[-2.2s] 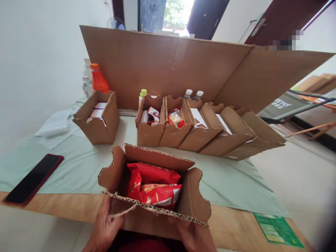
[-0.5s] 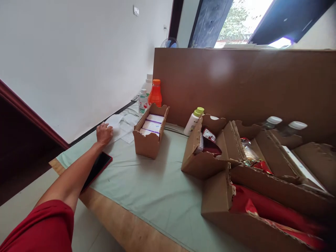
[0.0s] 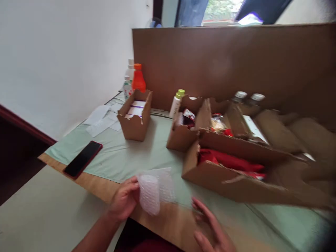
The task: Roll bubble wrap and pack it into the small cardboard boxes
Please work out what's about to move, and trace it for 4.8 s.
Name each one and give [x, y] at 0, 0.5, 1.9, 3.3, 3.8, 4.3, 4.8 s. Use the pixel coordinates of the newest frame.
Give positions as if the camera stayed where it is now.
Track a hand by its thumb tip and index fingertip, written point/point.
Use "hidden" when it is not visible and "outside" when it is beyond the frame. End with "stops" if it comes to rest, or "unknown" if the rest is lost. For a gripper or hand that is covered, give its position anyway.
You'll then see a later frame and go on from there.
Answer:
long bubble wrap strip: [155, 189] [210, 237] [206, 222] [158, 194] [164, 182] [163, 180] [162, 186]
left hand: [141, 182]/[146, 183] [195, 234]/[213, 219] [164, 197]/[166, 196] [137, 214]/[145, 198] [147, 204]/[149, 195] [146, 195]/[147, 184] [147, 203]/[152, 196]
right hand: [194, 230]/[193, 200] outside outside [189, 213]/[174, 193] [169, 205]/[165, 195] [169, 216]/[160, 207] [172, 216]/[166, 207]

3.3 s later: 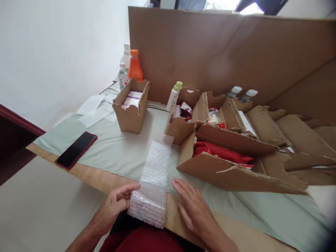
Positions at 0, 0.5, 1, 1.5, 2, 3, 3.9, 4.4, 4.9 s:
long bubble wrap strip: [153, 182] [158, 171] [157, 170] [157, 175] [155, 178] [160, 179] [157, 195] [182, 233] hidden
left hand: [133, 201]/[141, 187] [142, 192]/[145, 184] [141, 184]/[143, 174] [143, 191]/[147, 184] [145, 194]/[149, 189] [150, 188]/[152, 176] [159, 201]/[161, 186] [180, 241]/[183, 216] [201, 169]/[216, 169]
right hand: [182, 198]/[169, 181] [164, 192]/[160, 183] [163, 202]/[155, 194] [166, 202]/[161, 194] [165, 202]/[161, 194] [166, 193]/[163, 186] [169, 208]/[169, 192] [197, 241]/[190, 231] unknown

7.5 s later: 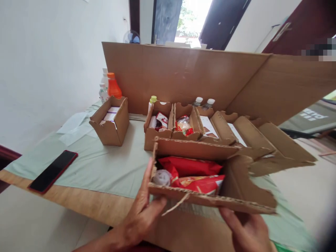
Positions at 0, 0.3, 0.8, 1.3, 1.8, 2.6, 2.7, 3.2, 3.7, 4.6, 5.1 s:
cardboard box of red snack bags: [197, 178] [122, 168] [112, 158] [115, 148] [132, 128] [134, 122] stops
cardboard box of white and purple packs: [111, 122] [111, 122] [111, 122] [111, 122] [111, 122] [111, 122] [111, 118] [106, 154] [130, 177] [206, 163] [206, 163]
long bubble wrap strip: [162, 178] [100, 179] [104, 174] [112, 165] [135, 138] hidden hidden hidden hidden hidden hidden
bubble wrap sheet: [76, 134] [76, 134] [76, 134] [76, 134] [76, 134] [76, 134] [76, 134] [76, 134] [76, 134] [76, 134] [83, 127]
left hand: [162, 192]/[150, 163] [99, 189]/[89, 173] [106, 199]/[89, 183] [113, 195]/[100, 177] [148, 162]/[136, 148] [116, 172]/[112, 160] [104, 177]/[103, 166] [66, 180]/[51, 171] [104, 188]/[101, 172] [101, 154]/[104, 150] [88, 131]/[85, 128]
right hand: [217, 200]/[218, 191] [143, 173]/[149, 151] [138, 150]/[147, 138] [129, 151]/[135, 137] [146, 152]/[140, 151] [114, 135]/[113, 122] [110, 128]/[110, 119] [123, 165]/[120, 170] [155, 208]/[165, 178] unknown

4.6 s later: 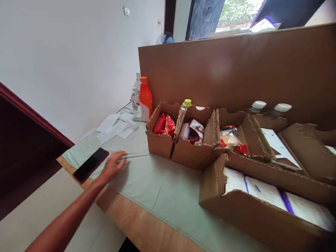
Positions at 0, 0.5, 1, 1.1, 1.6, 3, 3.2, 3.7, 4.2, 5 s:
bubble wrap sheet: [111, 132] [114, 130] [154, 181] [156, 206] [167, 237] outside outside outside outside outside
left hand: [127, 159]/[129, 155] [118, 133]/[116, 130] [136, 178]/[143, 181] [146, 203]/[153, 211] [146, 239]/[154, 237] [162, 206]/[170, 191] [169, 225]/[186, 221] [168, 234]/[178, 215] [163, 249]/[179, 248] [164, 214]/[170, 200]

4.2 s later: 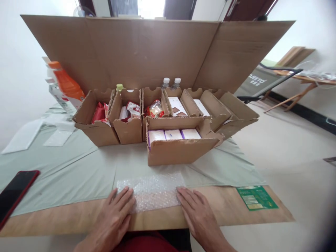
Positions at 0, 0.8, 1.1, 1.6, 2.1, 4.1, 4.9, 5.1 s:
cardboard box of white and purple packs: [178, 141] [178, 141] [178, 141] [178, 141] [178, 141] [178, 141] [160, 155] [189, 135]
bubble wrap sheet: [153, 193] [156, 193] [156, 193] [156, 193] [153, 195] [190, 128] [164, 147] [187, 131]
left hand: [126, 210]/[138, 199] [119, 185]/[121, 172] [131, 195]/[140, 188] [123, 184]/[128, 177] [124, 191]/[123, 174] [167, 123]/[167, 122] [144, 169]/[130, 148] [159, 161]/[138, 133]
right hand: [184, 205]/[171, 194] [184, 175]/[181, 171] [146, 201]/[140, 191] [183, 186]/[182, 178] [182, 188]/[184, 172] [196, 126]/[188, 128] [187, 161]/[184, 150] [214, 157]/[210, 152]

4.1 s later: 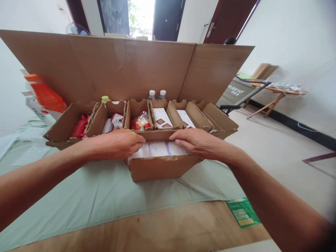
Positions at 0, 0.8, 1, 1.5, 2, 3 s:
cardboard box of white and purple packs: [164, 157] [141, 173] [167, 152] [146, 165] outside [38, 133]
bubble wrap sheet: [159, 149] [133, 171] [151, 156] [110, 175] outside [20, 122]
left hand: [144, 139]/[146, 137] [123, 190]/[110, 165] [135, 182]/[115, 150] [109, 197]/[81, 164] outside [72, 150]/[44, 147]
right hand: [177, 140]/[170, 142] [168, 179]/[166, 165] [192, 174]/[192, 167] [167, 178]/[169, 169] [29, 178]/[45, 152] [63, 180]/[55, 179]

